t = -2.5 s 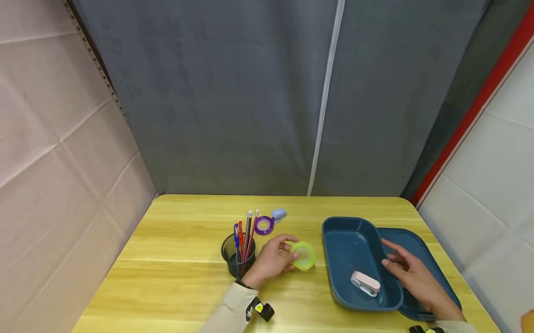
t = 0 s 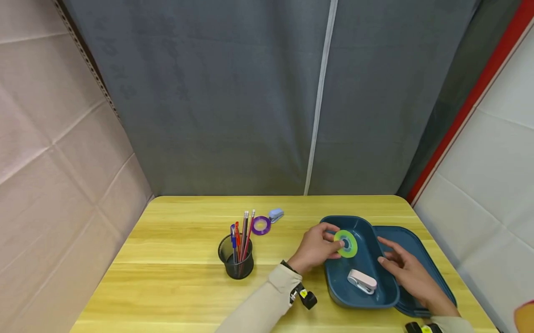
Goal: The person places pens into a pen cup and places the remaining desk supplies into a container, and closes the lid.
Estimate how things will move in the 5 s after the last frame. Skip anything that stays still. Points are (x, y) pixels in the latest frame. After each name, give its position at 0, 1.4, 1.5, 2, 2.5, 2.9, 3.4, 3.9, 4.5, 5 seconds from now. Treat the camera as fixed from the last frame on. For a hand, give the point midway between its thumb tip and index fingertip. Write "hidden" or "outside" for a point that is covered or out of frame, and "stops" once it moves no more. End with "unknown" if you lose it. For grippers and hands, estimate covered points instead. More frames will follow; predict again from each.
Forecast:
green tape roll: (345, 244) (355, 255) stops
purple tape roll: (260, 225) (260, 225) (260, 225) (260, 225) (260, 225) (260, 225) (266, 222) (271, 224) (278, 228) (278, 229)
left hand: (343, 239) (334, 233) (331, 232) (318, 228) (297, 218) (283, 216) (273, 217) (271, 220) (280, 226) (280, 228)

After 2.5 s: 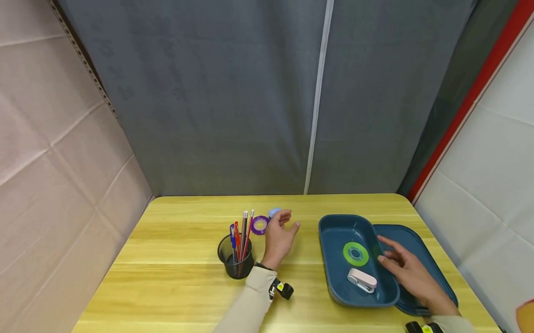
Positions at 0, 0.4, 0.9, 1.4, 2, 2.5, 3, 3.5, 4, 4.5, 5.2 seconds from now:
purple tape roll: (260, 225) (260, 225) (265, 222) (271, 224) (277, 228) (277, 228) (281, 229) (284, 233) (286, 232) (290, 228) (303, 222)
left hand: (296, 218) (282, 215) (273, 217) (271, 220) (280, 226) (280, 227) (279, 228) (281, 232) (282, 229) (287, 226) (299, 221)

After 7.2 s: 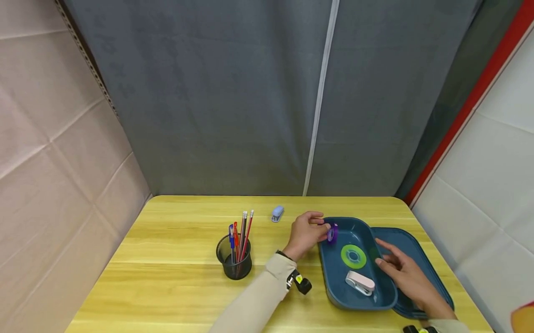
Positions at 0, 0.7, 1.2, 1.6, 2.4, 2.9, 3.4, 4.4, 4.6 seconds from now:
purple tape roll: (332, 233) (341, 241) stops
left hand: (329, 222) (325, 221) (312, 214) (302, 211) (282, 205) (279, 210) (279, 212) (280, 209) (282, 207)

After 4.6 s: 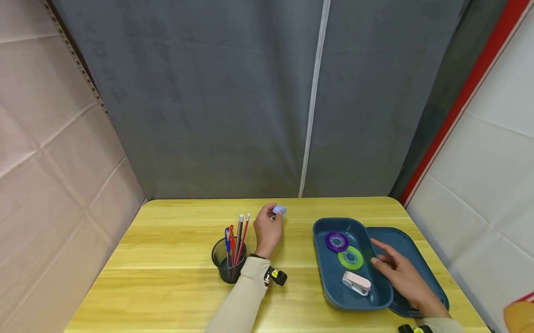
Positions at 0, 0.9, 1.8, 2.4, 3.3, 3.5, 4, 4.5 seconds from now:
small light blue stapler: (279, 211) (302, 217) (322, 233) (326, 243) (333, 266) stops
left hand: (278, 209) (301, 215) (327, 231) (331, 242) (327, 242) (325, 243) (323, 249) (325, 255)
right hand: (373, 251) (372, 250) (373, 250) (373, 251) (373, 250) (373, 250) (388, 248) (418, 247)

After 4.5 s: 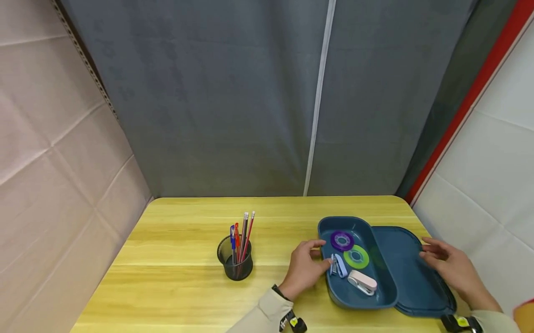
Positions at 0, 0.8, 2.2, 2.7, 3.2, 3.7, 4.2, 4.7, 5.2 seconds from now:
dark teal container lid: (411, 271) (411, 271) (415, 265) (414, 262) (410, 258) (405, 253) (397, 252) (383, 252) (367, 256)
left hand: (330, 254) (329, 256) (329, 255) (329, 256) (327, 256) (327, 250) (335, 244) (350, 241) (351, 236)
right hand: (424, 247) (432, 254) (436, 245) (431, 239) (423, 233) (415, 231) (395, 229) (374, 231) (350, 240)

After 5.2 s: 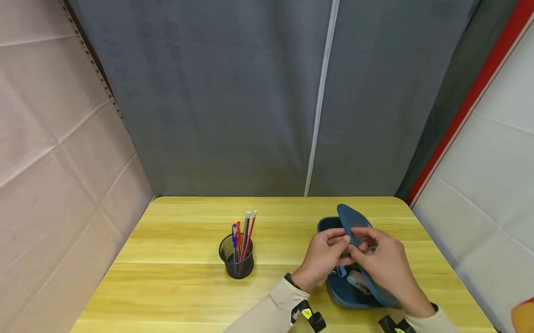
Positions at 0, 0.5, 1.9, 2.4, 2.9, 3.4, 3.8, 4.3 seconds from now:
dark teal container lid: (366, 254) (364, 256) (363, 257) (361, 257) (359, 257) (357, 258) stops
left hand: (351, 236) (345, 238) (339, 240) (333, 239) (327, 243) (326, 247) stops
right hand: (350, 239) (346, 242) (380, 243) stops

